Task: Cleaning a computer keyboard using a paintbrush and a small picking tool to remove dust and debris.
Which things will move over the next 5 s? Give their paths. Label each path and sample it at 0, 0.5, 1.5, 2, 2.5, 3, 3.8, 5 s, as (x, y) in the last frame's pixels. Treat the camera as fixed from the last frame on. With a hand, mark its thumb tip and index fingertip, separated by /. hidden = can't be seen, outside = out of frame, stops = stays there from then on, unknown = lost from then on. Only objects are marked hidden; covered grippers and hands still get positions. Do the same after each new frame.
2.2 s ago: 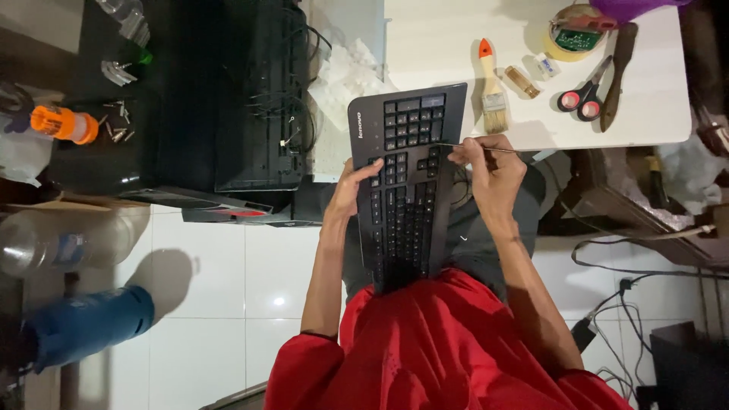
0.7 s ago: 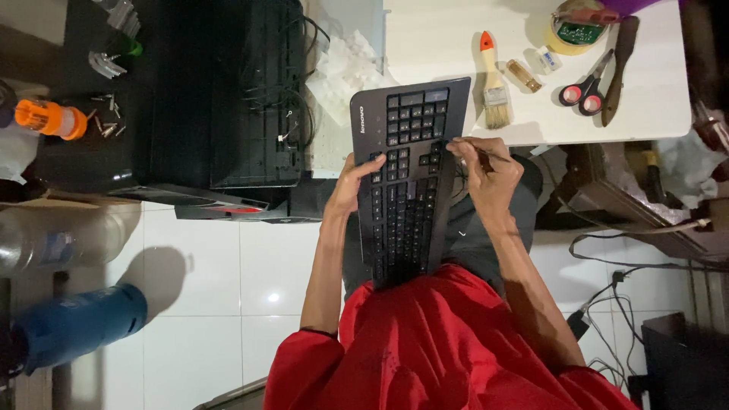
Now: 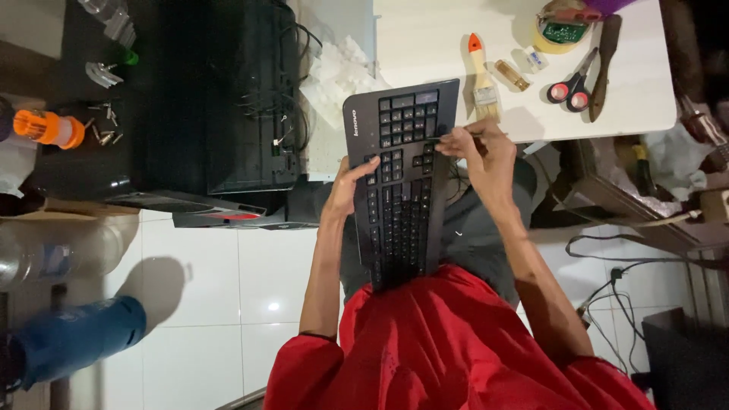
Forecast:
thin picking tool with orange band: (462, 137) (470, 150) (461, 167) (462, 140) (462, 133) (464, 162) (461, 136) (482, 156)
right hand: (452, 127)/(450, 133) (451, 139)/(453, 140) (443, 157)/(448, 153) (438, 139)/(450, 137) (440, 135)/(455, 135) (449, 155)/(448, 146) (438, 142)/(448, 135) (482, 150)/(472, 162)

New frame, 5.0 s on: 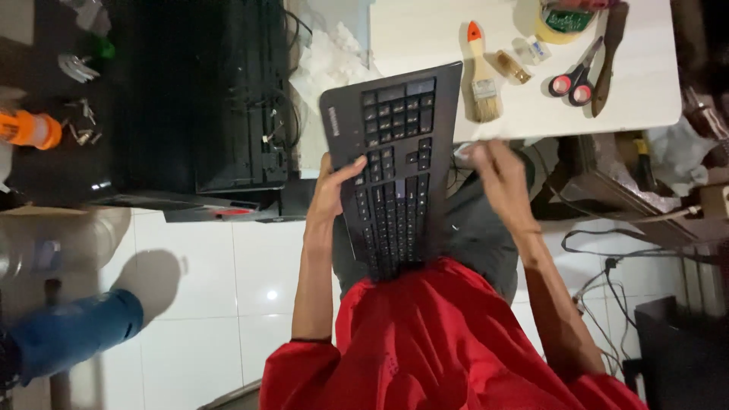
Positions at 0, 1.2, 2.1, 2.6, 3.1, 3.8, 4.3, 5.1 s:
black Lenovo keyboard: (393, 169) (475, 179) (492, 172) (464, 155) (410, 151) (411, 159) (411, 167) (417, 164)
thin picking tool with orange band: (478, 153) hidden (588, 218) hidden hidden (478, 179) (523, 171) (507, 125)
left hand: (359, 166)/(355, 149) (409, 97)/(426, 119) (375, 112)/(419, 100) (421, 146)/(414, 140) (379, 148)/(382, 139) (379, 152)/(382, 143) (384, 162)/(384, 150) (387, 165)/(390, 151)
right hand: (478, 147)/(468, 158) (530, 191)/(551, 199) (557, 197)/(559, 209) (510, 205)/(508, 194) (498, 166)/(468, 171) (464, 168)/(459, 179) (548, 148)/(513, 153) (516, 125)/(505, 117)

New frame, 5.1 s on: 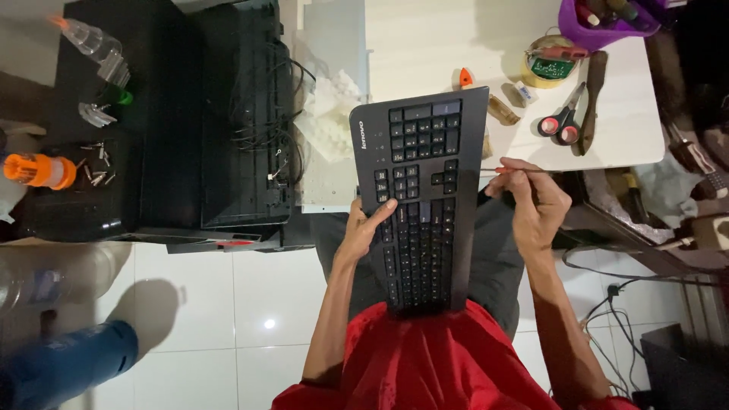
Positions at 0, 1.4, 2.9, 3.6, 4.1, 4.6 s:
thin picking tool with orange band: (508, 170) (504, 211) (489, 210) (464, 213) stops
left hand: (392, 204)/(395, 189) (401, 183)/(374, 183) (403, 183)/(381, 184) (402, 184)/(387, 184) stops
right hand: (517, 170)/(505, 162) (497, 201)/(488, 197) (475, 201)/(467, 197) (453, 207)/(443, 203) stops

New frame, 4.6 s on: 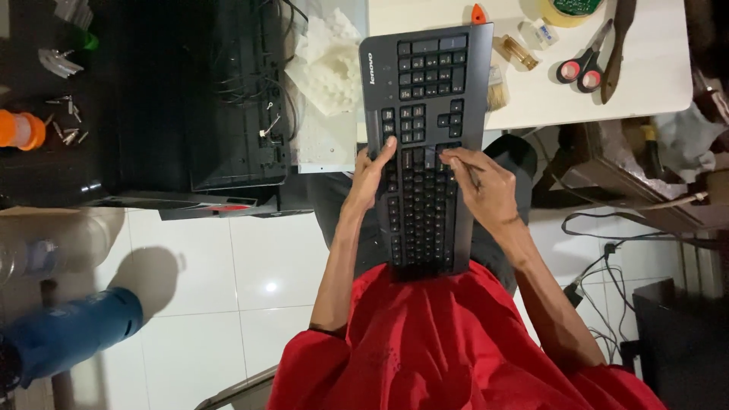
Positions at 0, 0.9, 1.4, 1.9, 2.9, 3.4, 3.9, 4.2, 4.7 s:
black Lenovo keyboard: (427, 153) (424, 153) (419, 149) (422, 149) (413, 127) (387, 114) (386, 110) (384, 111) (380, 113)
thin picking tool with orange band: (465, 162) (469, 152) (536, 149) (541, 157) (553, 177) (493, 141) (468, 157) (455, 154) (471, 124)
left hand: (402, 137)/(390, 139) (399, 135)/(383, 141) (392, 169)/(383, 161) (397, 183)/(384, 181) (390, 185)/(388, 172) (374, 176)/(350, 166) (372, 174)/(347, 163) (372, 174)/(349, 163) (368, 177)/(361, 155)
right hand: (455, 159)/(446, 150) (463, 152)/(452, 152) (536, 140)/(515, 148) (563, 223)/(586, 208) (580, 155)/(526, 175) (469, 137)/(473, 128) (446, 147)/(448, 138) (440, 147)/(441, 145) (454, 123)/(463, 115)

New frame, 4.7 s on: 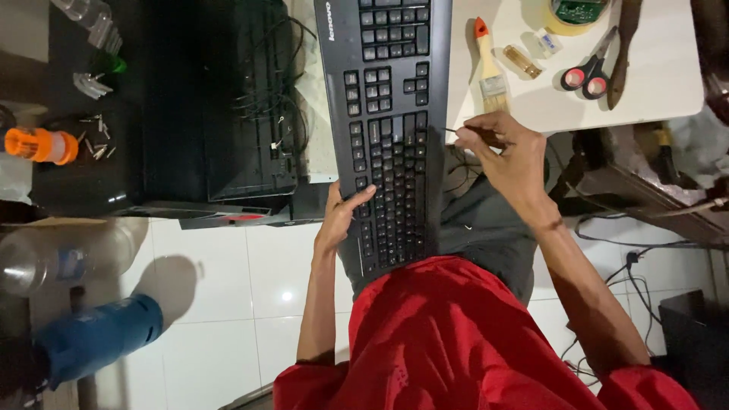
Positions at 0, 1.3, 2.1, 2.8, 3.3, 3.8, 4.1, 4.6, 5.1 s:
black Lenovo keyboard: (387, 125) (398, 127) (423, 134) (418, 134) (402, 118) (377, 107) (375, 103) (386, 105) (384, 106)
thin picking tool with orange band: (474, 134) (465, 136) (478, 136) (481, 131) (480, 149) (463, 152) (452, 151) (451, 145) (454, 145)
left hand: (375, 187)/(370, 166) (392, 176)/(370, 163) (402, 170)/(402, 161) (399, 168)/(398, 160) (392, 166)/(385, 154) (368, 165)/(354, 158) (372, 168)/(357, 156) (373, 171)/(371, 152) (375, 170)/(371, 150)
right hand: (457, 134)/(466, 125) (448, 135)/(447, 128) (466, 137)/(466, 137) (468, 135)/(466, 135) (470, 143)/(465, 140) (449, 145)/(449, 144) (434, 142)/(431, 135) (436, 139)/(434, 135) (439, 141)/(436, 140)

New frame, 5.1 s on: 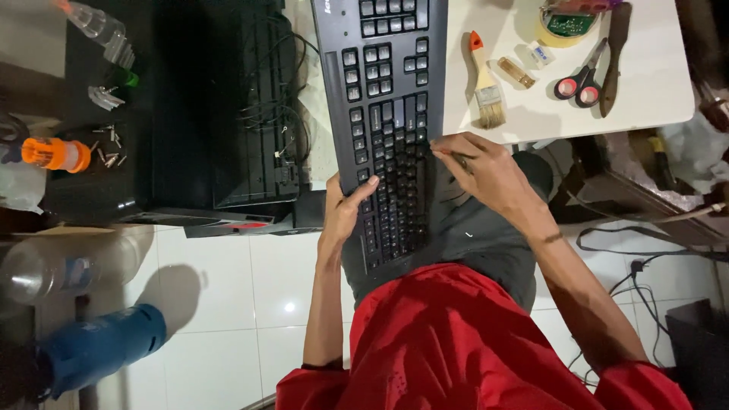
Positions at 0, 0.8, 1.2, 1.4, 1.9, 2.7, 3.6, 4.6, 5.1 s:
black Lenovo keyboard: (384, 114) (371, 108) (374, 107) (374, 110) (368, 110) (372, 105) (363, 112) (365, 118) (369, 116)
thin picking tool with orange band: (456, 154) (470, 157) (447, 167) (436, 165) (473, 146) (449, 165) (459, 130) (499, 129) (458, 139)
left hand: (375, 180)/(371, 159) (357, 182)/(352, 166) (363, 182)/(358, 165) (364, 182)/(359, 166) (359, 182)/(351, 164) (364, 181)/(361, 164) (345, 189)/(337, 170) (345, 195)/(336, 178) (354, 192)/(345, 179)
right hand: (439, 149)/(437, 148) (449, 151)/(447, 148) (429, 154)/(424, 150) (427, 162)/(411, 156) (464, 146)/(454, 134) (434, 152)/(434, 148) (421, 132)/(439, 111) (510, 107)/(471, 110) (443, 129)/(437, 124)

